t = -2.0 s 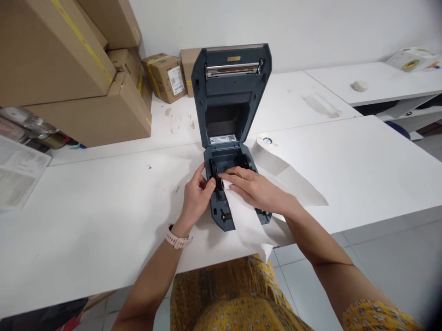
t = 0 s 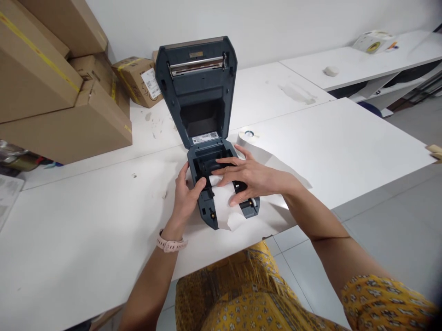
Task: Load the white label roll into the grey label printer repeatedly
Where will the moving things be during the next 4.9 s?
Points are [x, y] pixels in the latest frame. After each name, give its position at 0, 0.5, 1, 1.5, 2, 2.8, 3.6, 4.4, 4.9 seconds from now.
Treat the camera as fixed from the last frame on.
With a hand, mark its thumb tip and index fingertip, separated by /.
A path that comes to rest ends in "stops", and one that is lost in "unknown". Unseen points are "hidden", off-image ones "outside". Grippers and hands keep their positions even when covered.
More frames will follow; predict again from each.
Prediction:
grey label printer: [211, 154] [210, 153] [210, 153] [209, 152] [218, 163] [220, 178] [222, 180] [221, 180] [216, 168]
left hand: [204, 177]/[192, 160] [205, 176]/[192, 159] [206, 175]/[192, 159] [206, 176]/[190, 158] [262, 259]/[258, 236] [251, 246]/[258, 248] [246, 222]/[252, 245] [213, 236]/[222, 244] [189, 194]/[182, 174]
right hand: [229, 208]/[220, 190] [232, 204]/[222, 191] [235, 203]/[221, 191] [250, 120]/[238, 101] [255, 87]/[217, 101] [259, 211]/[237, 199] [257, 208]/[235, 201] [241, 201]/[231, 195] unknown

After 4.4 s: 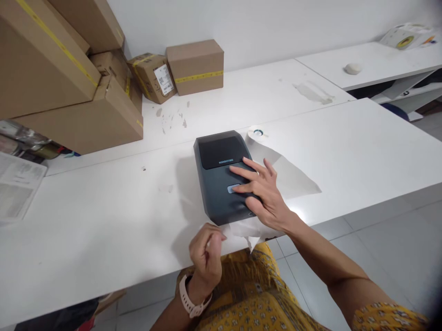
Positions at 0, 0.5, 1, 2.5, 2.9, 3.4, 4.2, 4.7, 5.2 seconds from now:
grey label printer: [227, 177] [222, 164] [218, 153] stops
large wide white label roll: [257, 138] [257, 138] [257, 138] [257, 138] [257, 139] [243, 144] [221, 163] stops
left hand: [215, 232]/[224, 240] [194, 188]/[189, 168] [214, 177]/[197, 159] [206, 174]/[197, 155] [205, 175]/[194, 153] [206, 175]/[194, 154] [206, 175]/[194, 154] [204, 175]/[197, 155] [205, 174]/[197, 158]

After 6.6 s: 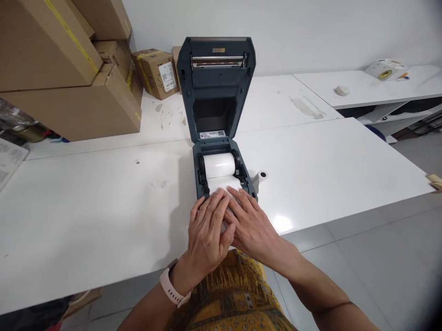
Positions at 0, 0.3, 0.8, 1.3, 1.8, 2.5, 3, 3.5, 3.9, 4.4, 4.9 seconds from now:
grey label printer: [217, 149] [217, 149] [217, 150] [224, 175] [222, 174] [220, 177] [220, 178] [222, 185] [224, 180] stops
left hand: [231, 222]/[231, 197] [229, 223]/[230, 198] [228, 231]/[231, 212] [204, 224]/[202, 203] [222, 196]/[195, 169] [241, 243]/[234, 236] [245, 244]/[234, 239] [200, 198]/[197, 178] [192, 184]/[191, 172] [191, 185]/[193, 177] [192, 187]/[193, 182]
right hand: [216, 226]/[211, 198] [235, 229]/[224, 202] [267, 11]/[227, 54] [252, 213]/[237, 194] [250, 210]/[231, 196] [221, 182]/[216, 168] [219, 185]/[214, 163] [228, 210]/[202, 142] [230, 202]/[199, 143] [228, 193]/[194, 148] [219, 186]/[195, 147]

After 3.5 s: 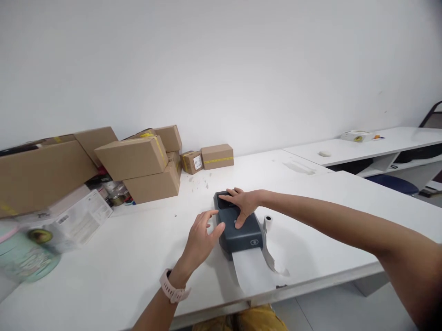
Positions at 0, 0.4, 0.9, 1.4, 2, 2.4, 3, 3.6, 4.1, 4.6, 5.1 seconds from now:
grey label printer: [237, 223] [238, 220] [237, 219] [237, 218] [235, 213] [230, 199] stops
large wide white label roll: [234, 211] [234, 211] [234, 211] [234, 211] [234, 211] [234, 211] [234, 211] [234, 211] [234, 211] [233, 212] [245, 206]
left hand: [221, 223]/[219, 213] [216, 219]/[215, 214] [216, 222]/[216, 218] [216, 224]/[217, 223] [222, 242]/[216, 225] [219, 214]/[221, 211] [223, 217]/[216, 213] [221, 217]/[218, 208] stops
right hand: [240, 235]/[221, 195] [242, 232]/[220, 195] [241, 228]/[217, 199] [234, 222]/[217, 198] [260, 218]/[251, 207] [241, 167]/[239, 154] [237, 171]/[238, 166] [231, 203]/[224, 191] [230, 204]/[220, 183] [234, 221]/[221, 206] unknown

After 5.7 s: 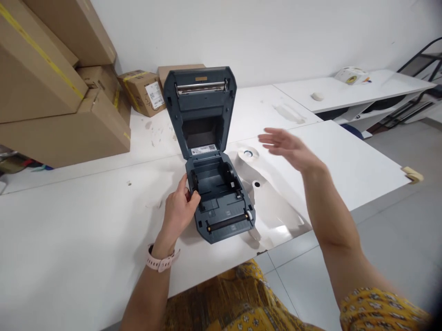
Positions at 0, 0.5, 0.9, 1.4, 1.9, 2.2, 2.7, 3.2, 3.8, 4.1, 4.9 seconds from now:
small narrow white paper roll: [256, 188] [256, 188] [269, 181] [213, 194] [213, 195] [215, 196] [214, 194] [215, 193] stops
left hand: [195, 191]/[189, 173] [195, 191]/[188, 173] [194, 192]/[189, 173] [197, 191]/[189, 173] [201, 189]/[193, 171] [200, 189]/[195, 171] [200, 189]/[195, 171] [202, 189]/[194, 170] [203, 188]/[193, 170] [202, 188]/[187, 168] [225, 224]/[232, 204]
right hand: [268, 155]/[261, 135] [263, 194]/[260, 182] [261, 186]/[249, 168] [213, 194]/[202, 189] [215, 193]/[204, 191] [214, 199]/[207, 198] [214, 219]/[209, 203] [214, 219]/[211, 201] [217, 218]/[210, 202] [216, 216]/[210, 201] [216, 214]/[212, 198]

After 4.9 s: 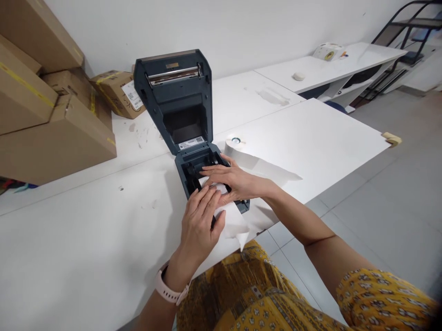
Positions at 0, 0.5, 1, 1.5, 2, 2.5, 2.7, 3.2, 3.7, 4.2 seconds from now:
grey label printer: [195, 156] [195, 156] [195, 156] [195, 156] [195, 156] [203, 160] [209, 180] stops
left hand: [221, 211]/[225, 191] [221, 209]/[221, 190] [222, 209]/[223, 192] [222, 210]/[223, 192] [222, 223]/[226, 205] [181, 255]/[194, 255] [183, 266]/[197, 262] [229, 231]/[235, 253] [240, 223]/[241, 246] [212, 247]/[225, 252]
right hand: [211, 203]/[206, 189] [211, 203]/[195, 171] [212, 206]/[195, 165] [212, 205]/[195, 167] [230, 185]/[210, 163] [232, 73]/[199, 92] [238, 194]/[220, 193] [237, 198]/[236, 162] [238, 194]/[237, 162] [226, 214]/[220, 190]

